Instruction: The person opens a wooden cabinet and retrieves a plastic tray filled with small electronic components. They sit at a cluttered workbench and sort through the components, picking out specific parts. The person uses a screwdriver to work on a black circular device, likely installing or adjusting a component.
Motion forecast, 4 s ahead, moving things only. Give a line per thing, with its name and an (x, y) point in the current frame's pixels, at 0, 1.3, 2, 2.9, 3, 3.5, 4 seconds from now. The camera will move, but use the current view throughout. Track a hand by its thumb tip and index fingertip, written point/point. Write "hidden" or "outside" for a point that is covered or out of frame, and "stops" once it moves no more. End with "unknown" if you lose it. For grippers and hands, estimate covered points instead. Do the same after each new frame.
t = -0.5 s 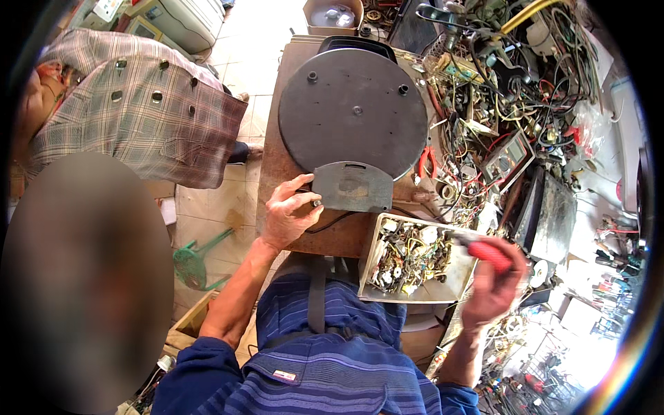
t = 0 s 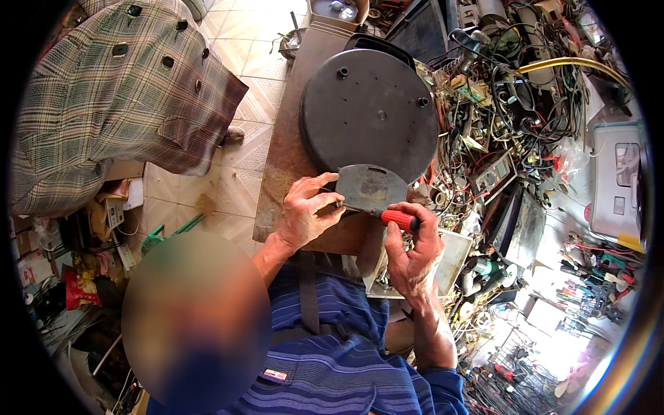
red-handled screwdriver: (386, 216) (366, 210) (368, 213) (377, 210) (375, 208) (367, 200) (388, 231)
left hand: (337, 209)/(339, 199) (342, 210)/(342, 198) (342, 210)/(341, 198) (352, 212)/(340, 183) (344, 219)/(324, 200) (366, 216)/(366, 205) (374, 231)/(365, 209)
right hand: (388, 226)/(404, 203) (365, 219)/(376, 213) (358, 223)/(372, 211) (380, 218)/(382, 199) (383, 214)/(379, 198) (380, 207)/(368, 197) (391, 241)/(392, 232)

